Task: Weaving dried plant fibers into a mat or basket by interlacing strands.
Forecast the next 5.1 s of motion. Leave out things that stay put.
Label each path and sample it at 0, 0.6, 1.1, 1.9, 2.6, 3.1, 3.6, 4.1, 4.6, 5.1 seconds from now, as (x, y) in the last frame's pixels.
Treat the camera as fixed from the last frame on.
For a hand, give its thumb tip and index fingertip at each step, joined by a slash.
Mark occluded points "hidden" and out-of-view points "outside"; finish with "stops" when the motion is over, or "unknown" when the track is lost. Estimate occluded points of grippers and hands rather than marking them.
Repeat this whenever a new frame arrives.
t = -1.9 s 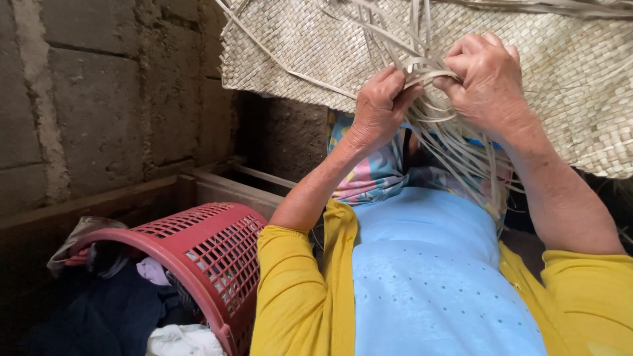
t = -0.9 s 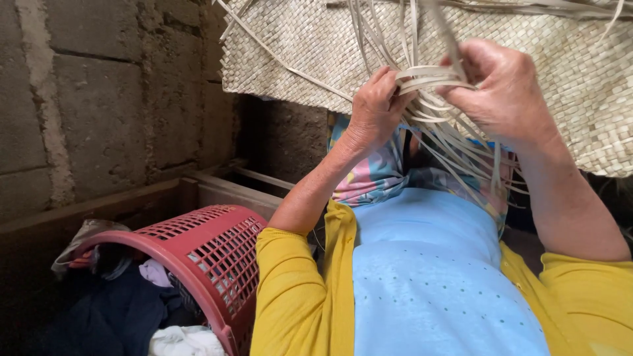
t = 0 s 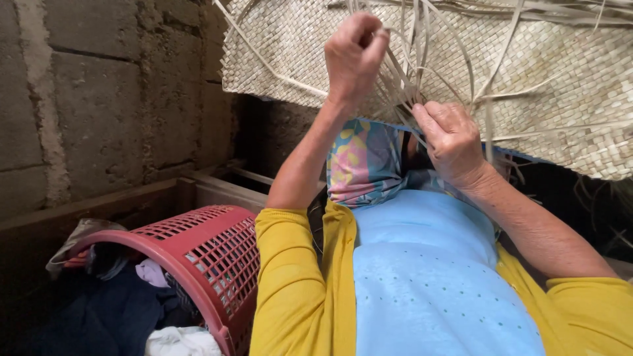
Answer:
bundle of partly woven dried leaf strips: (411, 103) (410, 101) (410, 104) (411, 101) (404, 100) (391, 96) (410, 117) (433, 86) (431, 75) (433, 81)
left hand: (374, 30)/(380, 35) (379, 87)/(369, 94) (403, 146)/(397, 144) (400, 99)/(396, 100) (432, 115)/(396, 73) (380, 33)/(392, 31) (405, 43)/(412, 42) outside (421, 76)/(417, 64) (417, 71)/(410, 80)
right hand: (428, 110)/(416, 107) (422, 115)/(415, 109) (395, 122)/(416, 105) (406, 112)/(423, 90) (426, 117)/(435, 109) (483, 168)/(485, 135) (405, 153)/(410, 152) (416, 111)/(428, 129) (411, 108)/(426, 127) (436, 112)/(455, 119)

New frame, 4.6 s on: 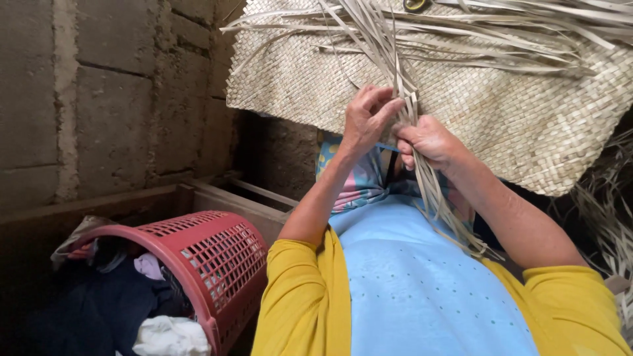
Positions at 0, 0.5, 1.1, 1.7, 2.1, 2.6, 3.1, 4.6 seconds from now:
bundle of partly woven dried leaf strips: (407, 101) (409, 106) (400, 99) (385, 93) (405, 99) (403, 103) (404, 106) (407, 110)
left hand: (398, 101)/(395, 91) (394, 97)/(389, 104) (394, 82)/(382, 102) (397, 89)/(383, 96) (383, 76)/(371, 100) (392, 96)/(385, 103) (391, 95)/(379, 106) (392, 106)/(390, 101)
right hand: (390, 127)/(402, 144) (411, 132)/(428, 139) (408, 134)/(417, 147) (444, 194)/(454, 196) (415, 142)/(441, 119) (418, 121)/(419, 126) (423, 124)/(424, 133) (415, 127)/(436, 97)

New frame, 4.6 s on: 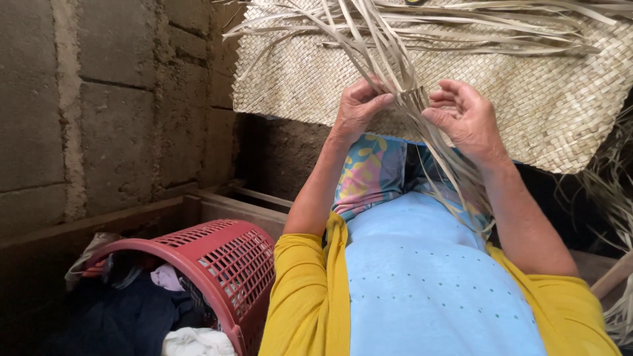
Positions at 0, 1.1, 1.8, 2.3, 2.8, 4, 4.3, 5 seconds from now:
left hand: (399, 96)/(397, 92) (402, 99)/(391, 89) (381, 96)/(383, 99) (409, 84)/(398, 88) (378, 72)/(388, 83) (357, 72)/(370, 85) (359, 71)/(373, 86) (353, 82)/(369, 91)
right hand: (424, 115)/(442, 84) (399, 124)/(408, 125) (409, 114)/(415, 124) (405, 127)/(417, 136) (417, 129)/(426, 116) (577, 57)/(584, 51) (569, 55)/(578, 58) (570, 69)/(579, 70)

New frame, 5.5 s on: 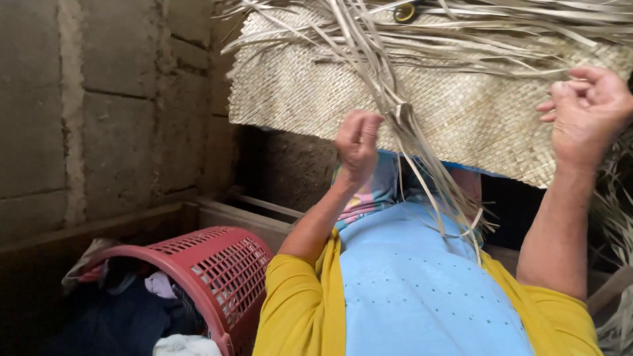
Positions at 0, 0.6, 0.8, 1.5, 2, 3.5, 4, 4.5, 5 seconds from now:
short dried leaf strip: (569, 36) (472, 74) (485, 67) (549, 33) stops
long dried leaf strip: hidden (506, 68) (506, 68) (480, 103) (427, 106) (417, 101) (442, 107) (415, 97) (414, 94)
left hand: (373, 119)/(382, 126) (475, 120)/(470, 100) (473, 130)/(475, 120) (454, 157)/(461, 148) (461, 122)/(472, 125) (374, 112)/(375, 111) (390, 113)/(387, 112) (394, 107)/(393, 105) (383, 103)/(395, 100)
right hand: (558, 84)/(569, 73) (497, 122)/(502, 110) (585, 48)/(612, 20) (548, 112)/(566, 108) (492, 177)/(492, 174) unknown

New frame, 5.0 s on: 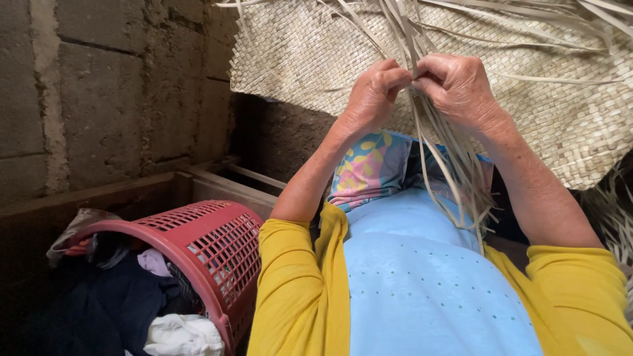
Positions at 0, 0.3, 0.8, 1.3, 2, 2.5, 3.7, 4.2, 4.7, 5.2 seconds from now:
left hand: (400, 82)/(414, 80) (412, 85)/(412, 79) (415, 82)/(414, 86) (418, 84)/(413, 87) (413, 85)/(413, 86) (420, 86)/(415, 85) (417, 82)/(418, 85) (422, 81)/(418, 84) (426, 83)/(421, 82) (427, 82)/(422, 83)
right hand: (417, 78)/(417, 81) (412, 69)/(421, 80) (416, 98)/(413, 97) (422, 103)/(428, 98) (428, 85)/(415, 82) (427, 71)/(427, 60) (429, 95)/(427, 86) (430, 95)/(437, 102) (430, 96)/(439, 88) (429, 109)/(430, 110)

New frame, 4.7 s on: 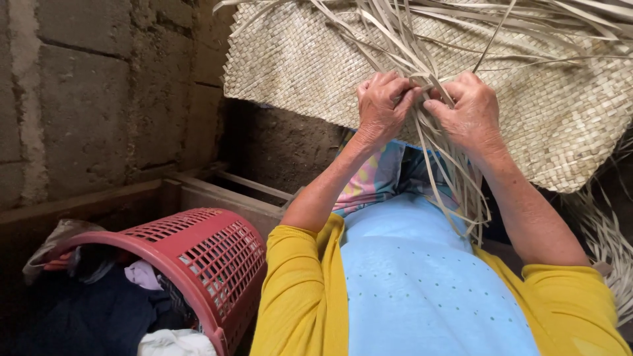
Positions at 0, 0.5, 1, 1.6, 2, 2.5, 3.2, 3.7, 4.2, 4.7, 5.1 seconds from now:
right hand: (424, 103)/(432, 95) (424, 115)/(425, 116) (432, 97)/(423, 83) (425, 79)/(429, 80) (425, 107)/(427, 106) (434, 102)/(439, 110) (434, 86)/(424, 82) (429, 73)/(441, 84) (421, 93)/(426, 95) (449, 80)/(450, 68) (437, 94)/(446, 98)

